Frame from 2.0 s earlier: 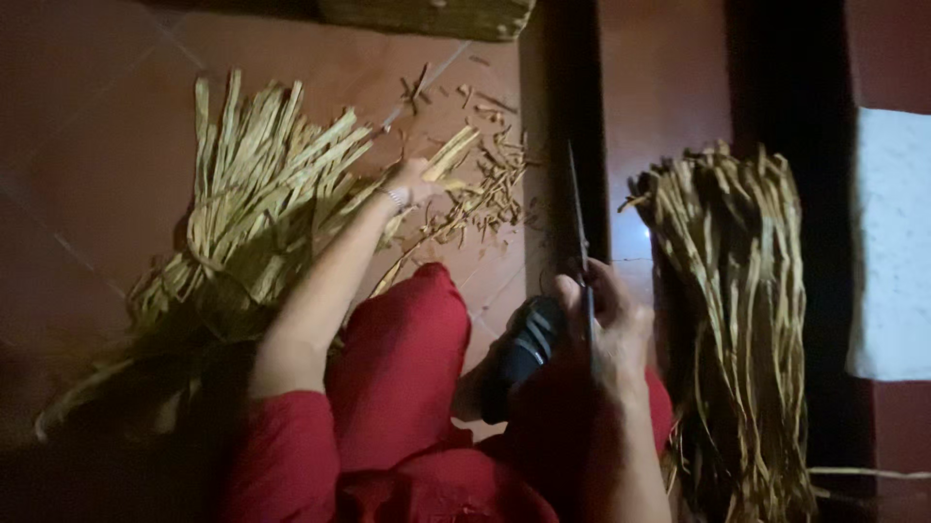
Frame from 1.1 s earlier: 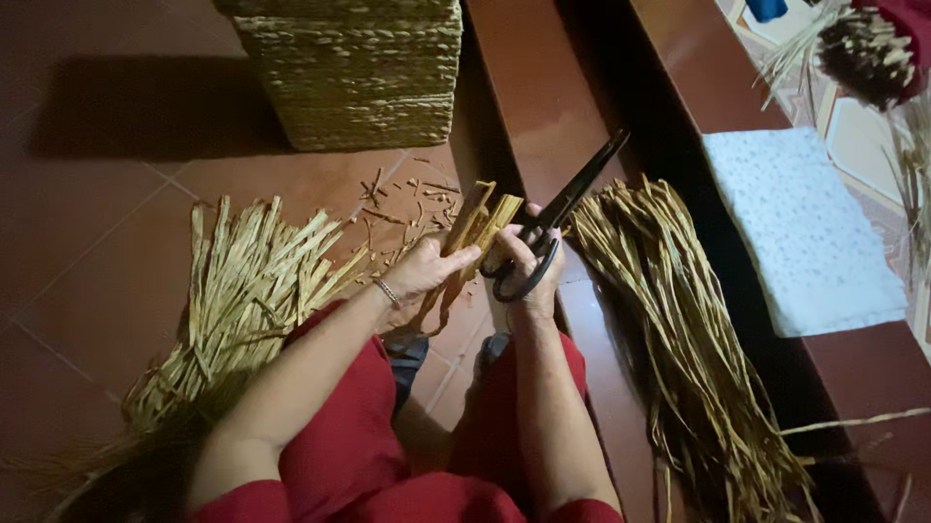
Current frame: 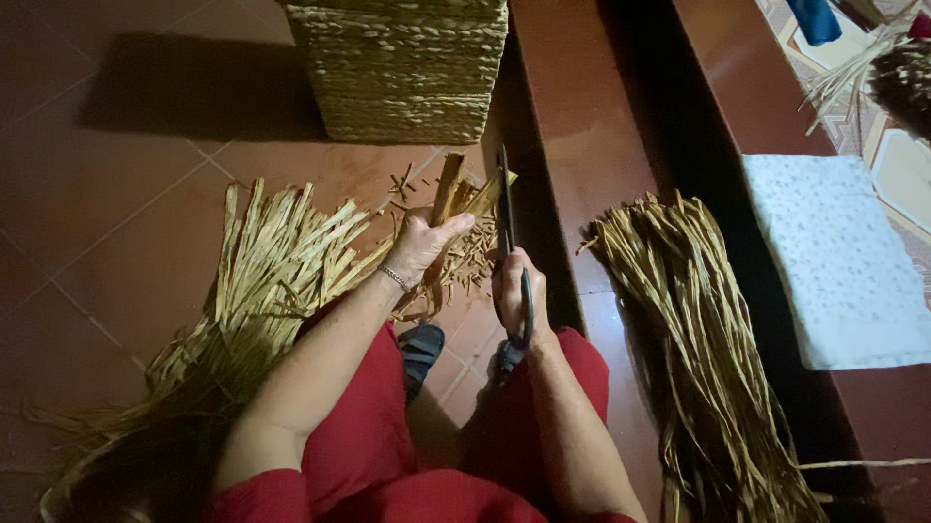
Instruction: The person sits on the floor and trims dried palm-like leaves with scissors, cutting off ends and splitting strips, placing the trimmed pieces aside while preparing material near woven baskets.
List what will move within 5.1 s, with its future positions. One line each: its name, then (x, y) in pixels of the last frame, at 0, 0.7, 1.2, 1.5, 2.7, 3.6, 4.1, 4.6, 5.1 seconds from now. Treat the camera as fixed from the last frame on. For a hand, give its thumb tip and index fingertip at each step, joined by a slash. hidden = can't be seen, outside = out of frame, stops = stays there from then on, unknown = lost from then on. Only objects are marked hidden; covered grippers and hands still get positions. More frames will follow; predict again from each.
large black scissors: (511, 247) (496, 256) (485, 259) (492, 252) (499, 249) (549, 242) (541, 239) (540, 240) (558, 239)
small bunch of dried leaf strips: (444, 232) (431, 228) (435, 225) (444, 229) (455, 234) (471, 249) (473, 254) (471, 259) (475, 263)
left hand: (469, 217)/(471, 218) (448, 200)/(447, 197) (453, 208)/(445, 218) (467, 220)/(464, 220) (472, 233)/(478, 221) (481, 232)/(486, 223) (482, 235)/(484, 228) (479, 234)/(478, 234) (491, 248)/(490, 237)
right hand: (517, 253)/(494, 264) (508, 263)/(483, 266) (492, 261)/(475, 265) (497, 260)/(483, 273) (494, 258)/(499, 245) (503, 243)/(528, 226) (490, 248)/(516, 232) (494, 244)/(518, 227) (512, 240)/(537, 221)

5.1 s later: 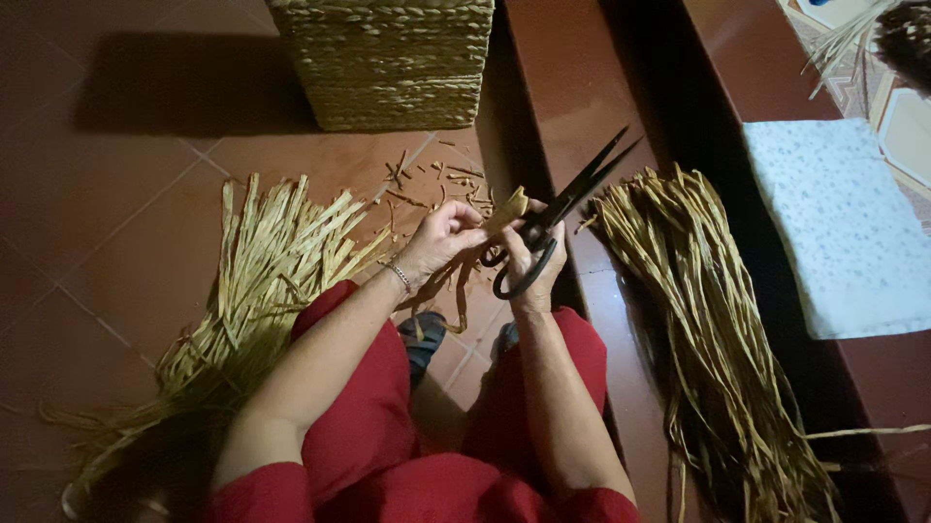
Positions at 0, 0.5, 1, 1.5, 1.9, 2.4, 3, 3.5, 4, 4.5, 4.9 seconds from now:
large black scissors: (551, 218) (555, 217) (626, 225) (632, 238) (681, 251) (717, 274) (753, 309) (685, 292) (553, 262) (557, 240) (578, 249)
small bunch of dried leaf strips: (468, 247) (476, 248) (470, 228) (442, 188) (448, 192) (480, 196) (468, 214) (436, 270) (404, 250) (423, 265) (426, 266)
left hand: (485, 231)/(483, 220) (487, 233)/(487, 223) (460, 232)/(491, 251) (391, 144)/(405, 144) (377, 144)/(384, 149) (334, 99)/(347, 102) (282, 107)/(294, 107) (292, 92)/(311, 93) (448, 150)/(454, 150) (488, 195)/(489, 193) (493, 206)/(488, 209)
right hand: (505, 222)/(530, 200) (510, 225)/(538, 208) (568, 219)/(604, 206) (582, 236)/(612, 211) (628, 236)/(642, 225) (667, 258)/(683, 248) (692, 293)/(719, 285) (662, 290)/(666, 281) (535, 280)/(558, 261) (555, 253)/(544, 239) (577, 259)/(553, 261)

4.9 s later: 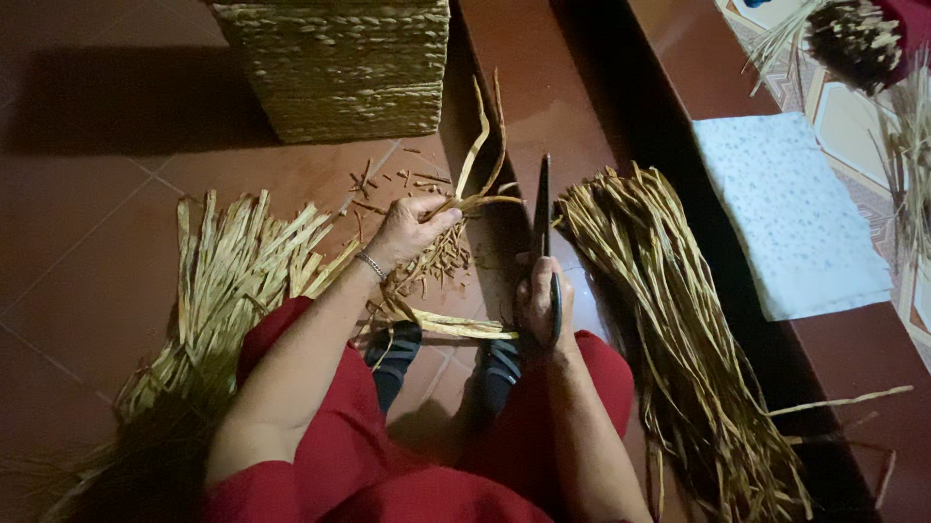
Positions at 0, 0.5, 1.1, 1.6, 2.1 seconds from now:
left hand: (459, 212)/(454, 216) (444, 228)/(450, 216) (444, 208)/(455, 195) (432, 224)/(442, 210) (437, 227)/(448, 219)
right hand: (544, 259)/(521, 263) (526, 270)/(536, 249) (552, 260)/(528, 263) (564, 260)/(523, 246) (568, 261)/(536, 265)

